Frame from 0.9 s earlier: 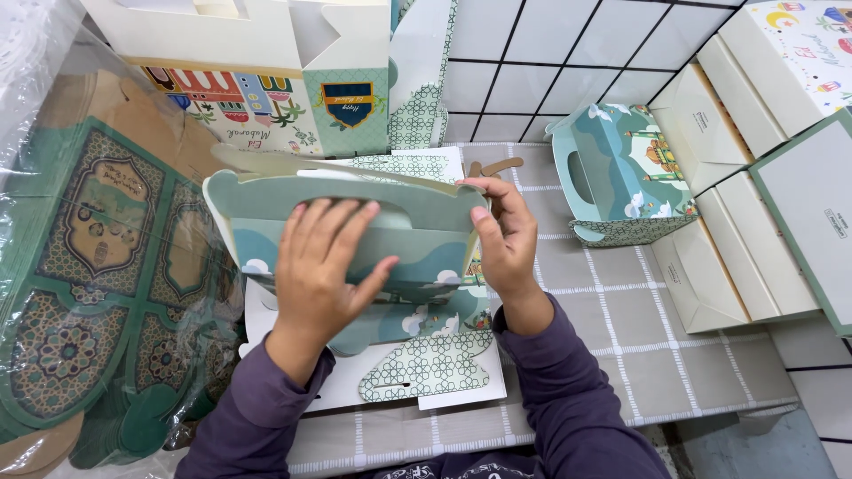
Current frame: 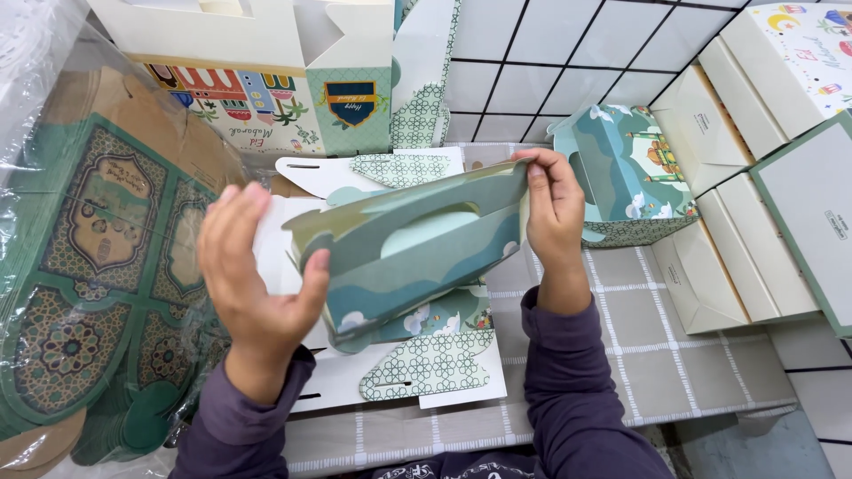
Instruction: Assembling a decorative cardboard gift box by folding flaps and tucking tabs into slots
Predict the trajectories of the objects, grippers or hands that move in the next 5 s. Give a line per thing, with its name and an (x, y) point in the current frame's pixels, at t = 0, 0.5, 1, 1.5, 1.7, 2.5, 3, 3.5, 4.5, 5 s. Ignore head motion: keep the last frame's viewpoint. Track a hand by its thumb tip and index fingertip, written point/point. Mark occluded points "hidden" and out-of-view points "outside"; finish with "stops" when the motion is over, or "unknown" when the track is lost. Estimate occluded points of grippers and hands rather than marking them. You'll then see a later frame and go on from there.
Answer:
teal cardboard gift box with handle: (410, 253) (424, 246) (431, 250) (420, 248) (420, 247) (420, 249) (449, 276) (451, 331) (441, 332) (441, 332)
left hand: (322, 253)/(264, 195) (317, 248)/(321, 209) (322, 265)/(338, 239) (325, 241)/(321, 225) (322, 235)/(318, 224) (327, 242)/(330, 238) (393, 411)/(419, 322) (452, 383)/(462, 323) (439, 396)/(436, 330) (452, 398)/(433, 330)
right hand: (540, 164)/(520, 155) (561, 154)/(541, 146) (561, 152)/(534, 155) (525, 178)/(531, 154) (525, 173)/(533, 156) (525, 167)/(530, 163) (522, 167)/(521, 141) (471, 202)/(459, 170) (471, 194)/(468, 176) (468, 216)/(479, 217)

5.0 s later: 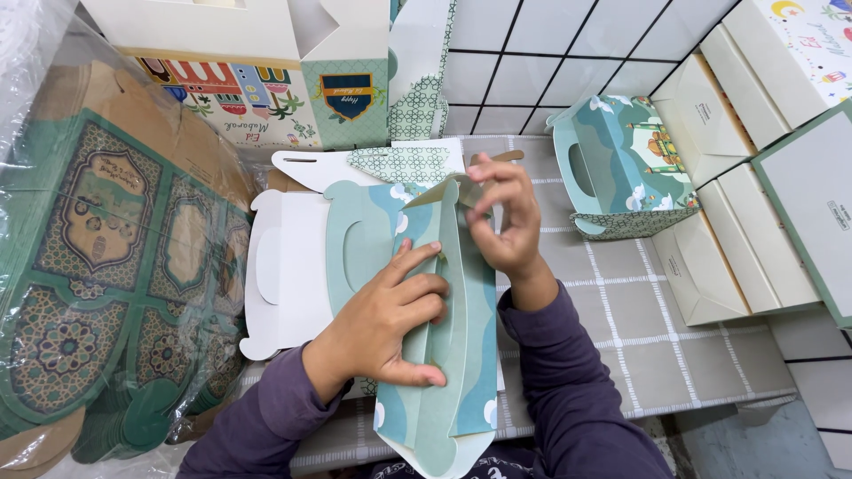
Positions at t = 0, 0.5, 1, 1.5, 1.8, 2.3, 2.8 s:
teal cardboard gift box with handle: (439, 326) (438, 323) (441, 324) (439, 322) (438, 321) (442, 322) (432, 248)
left hand: (451, 392)/(431, 324) (455, 382)/(438, 316) (458, 377)/(466, 298) (461, 377)/(459, 299) (460, 373)/(459, 300) (456, 365)/(464, 301) (341, 285)/(349, 228)
right hand: (466, 209)/(477, 209) (435, 255)/(439, 241) (426, 256)/(432, 239) (455, 269)/(461, 190) (472, 224)/(469, 165) (446, 283)/(446, 232) (485, 195)/(523, 190)

